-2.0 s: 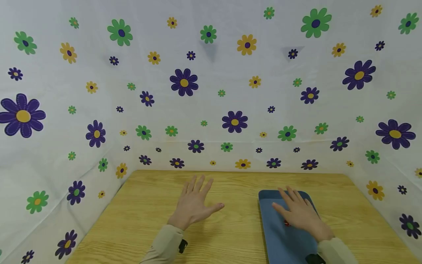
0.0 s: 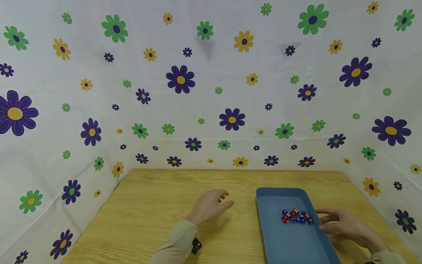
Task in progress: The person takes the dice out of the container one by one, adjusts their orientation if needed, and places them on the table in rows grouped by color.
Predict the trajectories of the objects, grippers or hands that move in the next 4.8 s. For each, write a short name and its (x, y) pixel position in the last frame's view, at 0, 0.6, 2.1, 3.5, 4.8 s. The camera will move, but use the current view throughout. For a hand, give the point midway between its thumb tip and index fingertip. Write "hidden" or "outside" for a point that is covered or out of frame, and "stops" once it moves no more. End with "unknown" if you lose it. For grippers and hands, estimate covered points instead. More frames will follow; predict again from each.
red translucent die: (285, 219) (285, 219) (286, 218) (253, 199) (242, 202)
left hand: (224, 194) (247, 200) (276, 212) (246, 191) (234, 197)

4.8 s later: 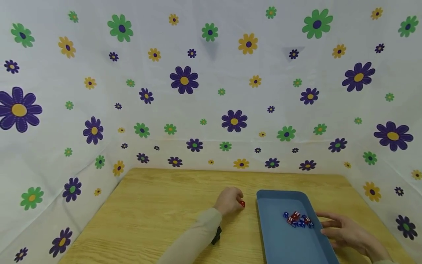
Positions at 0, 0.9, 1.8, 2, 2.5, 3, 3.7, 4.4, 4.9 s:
left hand: (235, 198) (234, 199) (253, 187) (265, 187) (278, 200) (281, 210) stops

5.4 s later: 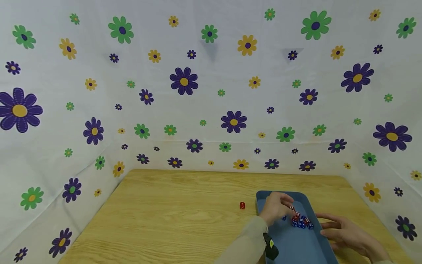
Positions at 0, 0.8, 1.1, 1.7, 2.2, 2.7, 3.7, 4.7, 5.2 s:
red translucent die: (291, 208) (278, 197) (265, 194) (241, 197) (231, 201) (229, 203) stops
left hand: (283, 203) (272, 193) (259, 191) (235, 191) (226, 197) (224, 199) (224, 198) (238, 187) (260, 188)

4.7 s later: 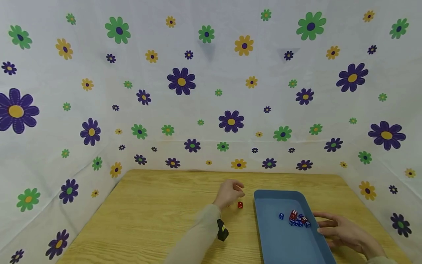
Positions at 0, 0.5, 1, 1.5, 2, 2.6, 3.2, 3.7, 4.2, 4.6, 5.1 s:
red translucent die: (292, 218) (292, 218) (292, 218) (292, 218) (291, 216) (291, 214) (290, 209) (290, 194) (280, 191) (266, 191) (248, 192)
left hand: (236, 187) (258, 188) (276, 192) (282, 202) (283, 208) (281, 207) (279, 197) (281, 189) (272, 186) (258, 185) (242, 185)

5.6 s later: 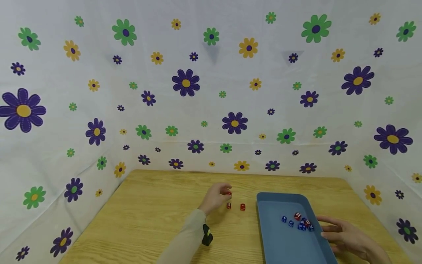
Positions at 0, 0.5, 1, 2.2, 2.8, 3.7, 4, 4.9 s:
red translucent die: (229, 194) (218, 201) (216, 203) stops
left hand: (224, 188) (214, 195) (211, 197) (212, 194) (222, 189) (261, 187) (277, 188) (286, 198)

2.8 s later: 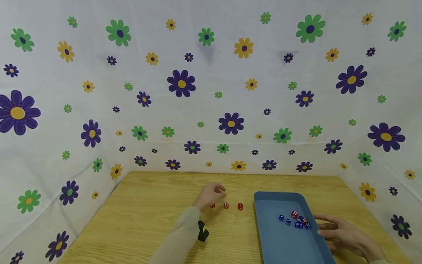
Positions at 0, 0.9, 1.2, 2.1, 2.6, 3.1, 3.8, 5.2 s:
red translucent die: (294, 215) (294, 215) (294, 215) (294, 215) (294, 215) (295, 215) (296, 217) (283, 197)
left hand: (219, 189) (258, 187) (273, 187) (283, 198) (284, 206) (285, 209) (286, 211) (275, 194)

